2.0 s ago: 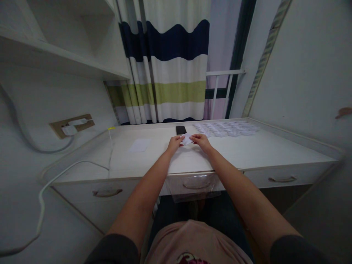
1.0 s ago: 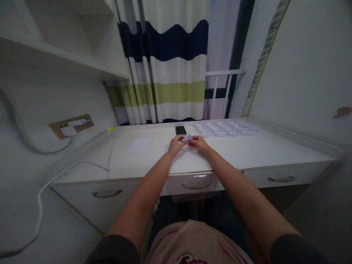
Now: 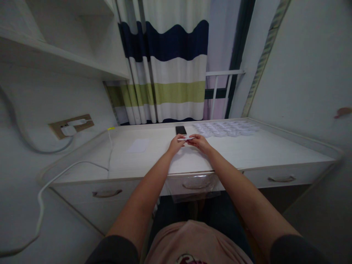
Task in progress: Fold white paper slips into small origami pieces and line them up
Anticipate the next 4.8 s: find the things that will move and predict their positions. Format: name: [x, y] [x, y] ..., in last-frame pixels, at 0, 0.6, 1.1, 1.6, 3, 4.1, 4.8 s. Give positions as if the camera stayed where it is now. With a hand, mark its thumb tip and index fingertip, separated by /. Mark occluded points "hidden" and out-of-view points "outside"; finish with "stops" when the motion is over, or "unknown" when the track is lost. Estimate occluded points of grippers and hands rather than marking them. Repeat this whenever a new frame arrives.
left hand: [186, 141]/[184, 139] [187, 141]/[185, 140] [185, 140]/[184, 139] [187, 143]/[186, 141] [186, 141]/[185, 137] [185, 138]/[184, 131] [185, 140]/[185, 137]

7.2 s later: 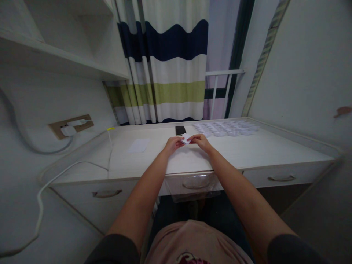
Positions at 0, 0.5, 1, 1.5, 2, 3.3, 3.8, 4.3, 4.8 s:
left hand: [184, 139]/[184, 139] [186, 140]/[183, 138] [186, 140]/[183, 138] [186, 141]/[182, 138] [185, 140]/[184, 136] [188, 142]/[187, 143] [189, 144]/[188, 143] [188, 139]/[189, 142] [188, 143]/[186, 143]

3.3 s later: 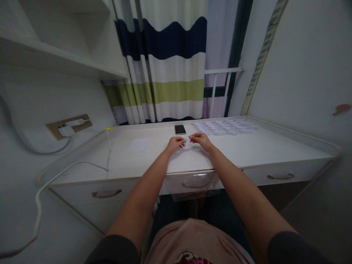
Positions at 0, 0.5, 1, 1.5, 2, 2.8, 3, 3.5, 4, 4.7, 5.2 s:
left hand: [188, 141]/[186, 142] [189, 143]/[188, 142] [188, 139]/[188, 141] [187, 142]/[186, 142] [189, 139]/[189, 140] [183, 139]/[185, 136] [182, 136]/[183, 136] [187, 143]/[184, 137] [189, 146]/[184, 141] [188, 140]/[185, 140] [187, 140]/[184, 141]

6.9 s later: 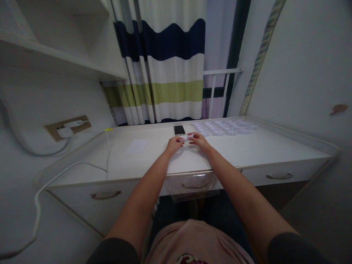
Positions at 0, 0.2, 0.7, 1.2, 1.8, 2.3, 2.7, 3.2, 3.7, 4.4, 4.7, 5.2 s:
left hand: [185, 141]/[184, 141] [186, 142]/[185, 142] [185, 139]/[185, 138] [186, 140]/[183, 136] [186, 141]/[185, 141] [185, 140]/[184, 139] [184, 138]/[184, 138] [185, 139]/[184, 138] [187, 141]/[185, 140] [183, 134]/[183, 138] [179, 132]/[181, 135] [176, 131]/[178, 135]

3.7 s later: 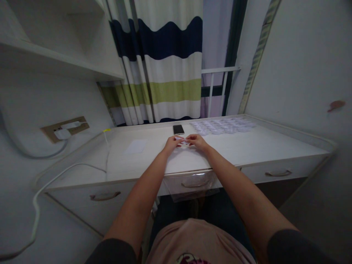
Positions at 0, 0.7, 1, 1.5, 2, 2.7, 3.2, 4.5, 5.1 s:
left hand: [185, 140]/[184, 139] [182, 134]/[182, 137] [178, 131]/[180, 134] [175, 131]/[177, 135] [180, 134]/[179, 137] [184, 139]/[183, 136] [185, 139]/[184, 136] [184, 142]/[184, 137] [183, 142]/[184, 138]

